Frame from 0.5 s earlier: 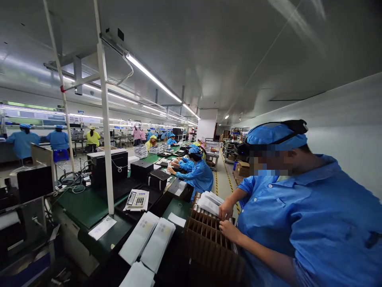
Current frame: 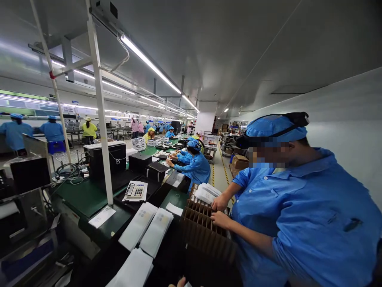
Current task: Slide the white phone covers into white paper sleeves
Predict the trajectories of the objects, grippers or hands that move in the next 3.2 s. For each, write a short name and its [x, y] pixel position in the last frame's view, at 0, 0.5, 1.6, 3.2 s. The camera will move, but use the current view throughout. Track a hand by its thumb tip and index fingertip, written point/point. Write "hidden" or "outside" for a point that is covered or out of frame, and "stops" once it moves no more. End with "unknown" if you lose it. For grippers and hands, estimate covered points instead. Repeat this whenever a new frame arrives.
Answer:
white phone cover: hidden hidden [136, 218] [146, 213]
white paper sleeve: hidden hidden [136, 218] [146, 213]

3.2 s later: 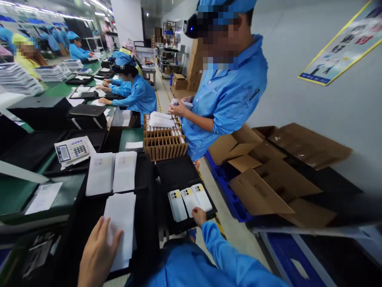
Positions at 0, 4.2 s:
white paper sleeve: [119, 227] outside
left hand: [119, 230]/[109, 218] outside

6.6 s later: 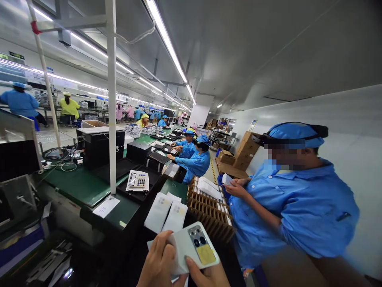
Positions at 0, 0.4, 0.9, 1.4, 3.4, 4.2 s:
white phone cover: [188, 249] [190, 253] [184, 258] [179, 261] outside [175, 224]
white paper sleeve: [173, 254] [178, 258] [171, 262] [177, 262] outside [175, 224]
stack of white paper sleeves: [153, 280] [153, 280] [153, 280] [153, 280] [153, 280] outside
left hand: [176, 265]/[173, 262] [182, 265]/[182, 264] [185, 266]/[184, 258] [182, 264]/[187, 255] outside/[163, 277] [152, 257]/[151, 256]
right hand: [189, 255]/[190, 245] [200, 259]/[207, 240] [192, 270]/[194, 243] [185, 268]/[179, 271] outside [190, 257]/[194, 252]

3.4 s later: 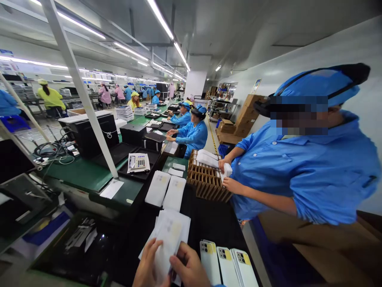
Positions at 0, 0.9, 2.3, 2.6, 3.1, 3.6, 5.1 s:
white phone cover: [167, 247] [174, 194] stops
white paper sleeve: [167, 247] [174, 194] stops
stack of white paper sleeves: [177, 235] [166, 249] [157, 242] [164, 242] [164, 237] [169, 245] [171, 240]
left hand: [169, 267]/[162, 240] [153, 225]/[153, 223] [147, 252]/[143, 216] [146, 256]/[146, 218] [147, 231]/[141, 209] [162, 245]/[157, 225] [161, 206]/[164, 211]
right hand: [172, 254]/[166, 248] [188, 220]/[192, 214] [173, 258]/[161, 220] [182, 257]/[178, 222] [178, 253]/[174, 227] [172, 253]/[171, 254] [182, 212]/[177, 202]

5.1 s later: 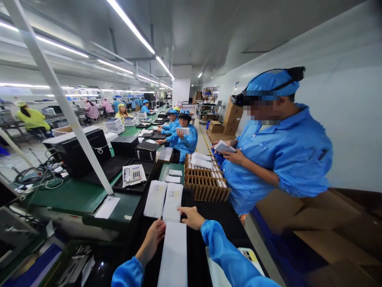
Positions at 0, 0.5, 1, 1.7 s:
right hand: [183, 220]/[176, 211] [204, 229]/[200, 226] [204, 253]/[200, 252] [187, 261]/[184, 257]

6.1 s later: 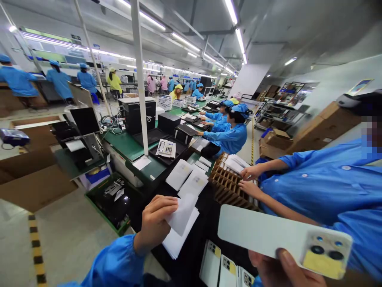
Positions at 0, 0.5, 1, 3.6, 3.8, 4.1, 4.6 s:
white phone cover: hidden [234, 223] [230, 220] hidden [191, 211] [188, 205] [190, 204]
white paper sleeve: [178, 212] [174, 197] [173, 196] hidden hidden [183, 209] [185, 206]
left hand: [176, 208]/[182, 210] [173, 202]/[181, 202] [172, 201]/[180, 200] unknown

